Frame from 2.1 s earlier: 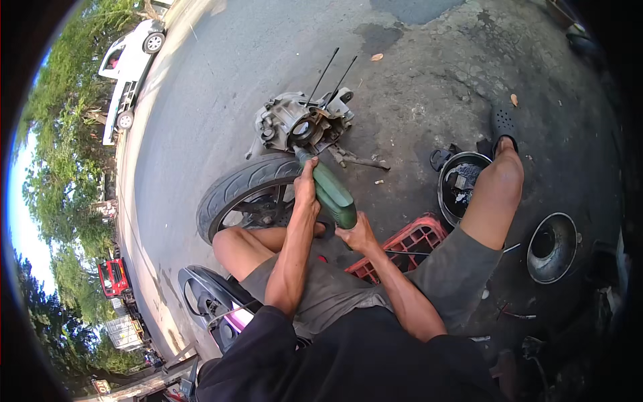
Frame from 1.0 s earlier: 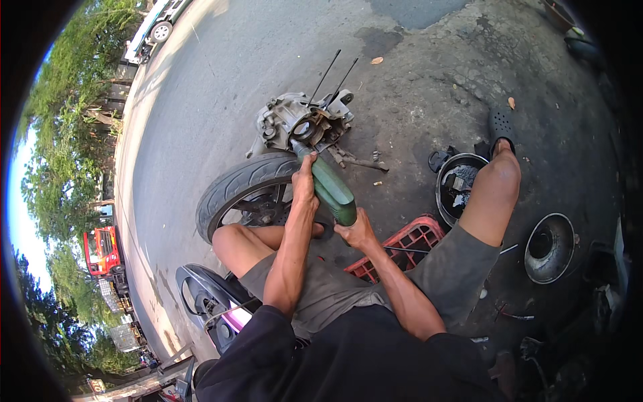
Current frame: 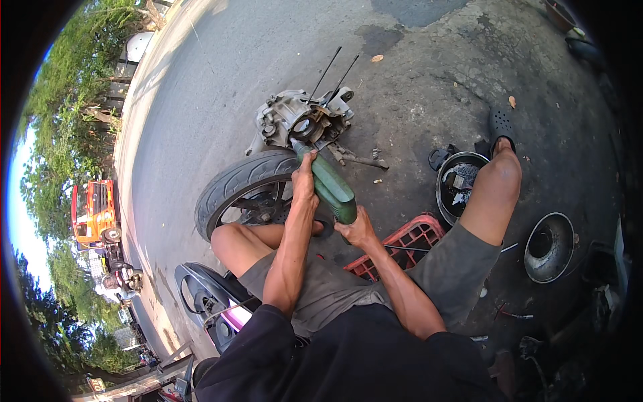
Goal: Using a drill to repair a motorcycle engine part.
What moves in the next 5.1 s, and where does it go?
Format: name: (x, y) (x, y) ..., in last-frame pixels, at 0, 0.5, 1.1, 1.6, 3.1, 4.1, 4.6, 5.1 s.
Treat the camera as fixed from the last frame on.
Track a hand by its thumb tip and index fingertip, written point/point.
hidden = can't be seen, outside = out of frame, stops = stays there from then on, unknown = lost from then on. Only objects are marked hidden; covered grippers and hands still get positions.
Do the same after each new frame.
left hand: (314, 152)/(318, 160) (319, 150)/(323, 159) (320, 148)/(324, 157) (319, 147)/(323, 157) (314, 147)/(316, 156) (328, 135)/(328, 144) (320, 139)/(322, 150) (317, 138)/(321, 147)

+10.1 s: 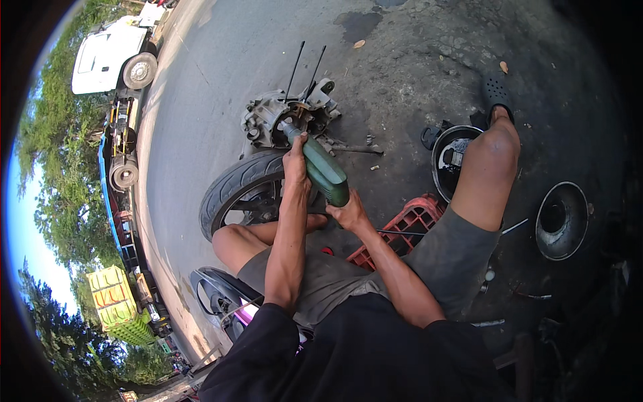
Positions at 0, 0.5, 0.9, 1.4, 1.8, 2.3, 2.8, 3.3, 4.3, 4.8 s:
green electric drill: (323, 170) (321, 171) (322, 168) (321, 169) (321, 171) (325, 169) (346, 174) (347, 182) (337, 166) (337, 166)
left hand: (304, 133)/(312, 141) (301, 135)/(308, 144) (304, 132)/(310, 141) (302, 133)/(309, 142) (301, 136)/(308, 144) (308, 133)/(313, 142) (330, 140)/(338, 149) (324, 156)/(338, 162) (312, 143)/(326, 146) (312, 142)/(327, 146)
right hand: (326, 205)/(332, 202) (326, 206)/(332, 204) (327, 204)/(333, 202) (327, 204)/(332, 202) (326, 207)/(332, 204) (328, 205)/(330, 201) (344, 211)/(351, 206) (348, 213)/(354, 209) (346, 197)/(356, 195) (345, 198)/(355, 196)

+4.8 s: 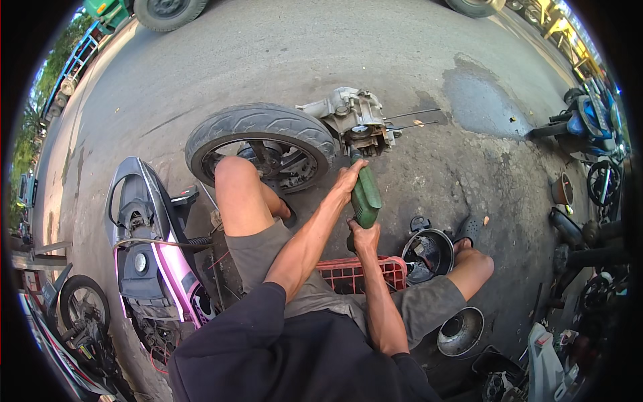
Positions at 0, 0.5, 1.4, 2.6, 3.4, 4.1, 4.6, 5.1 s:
green electric drill: (364, 193) (363, 193) (366, 195) (371, 194) (373, 198) (374, 196) (370, 195) (379, 198)
left hand: (366, 161)/(364, 171) (362, 163)/(362, 171) (369, 163)/(367, 172) (371, 164)/(368, 176) (373, 166)/(370, 180) (376, 166)/(370, 178) (369, 164)/(364, 179) (383, 168)/(377, 181)
right hand: (349, 220)/(354, 223) (350, 222)/(353, 223) (353, 223)/(356, 223) (356, 222)/(359, 224) (358, 226)/(360, 221) stops

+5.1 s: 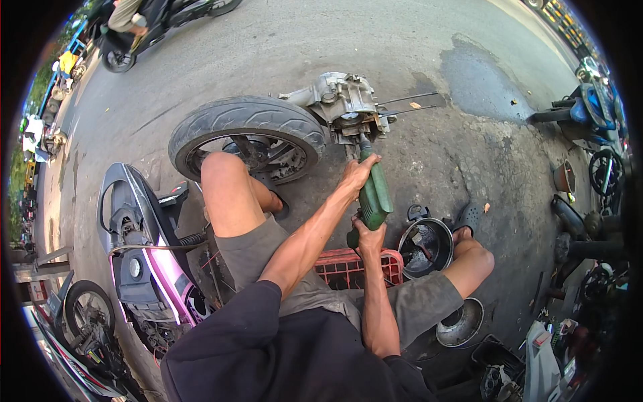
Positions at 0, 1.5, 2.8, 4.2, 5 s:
green electric drill: (373, 189) (377, 184) (367, 206) (376, 204) (375, 205)
left hand: (377, 158)/(371, 170) (380, 152)/(377, 165) (374, 174)/(371, 183) (389, 182)/(378, 183) (387, 185)/(376, 185)

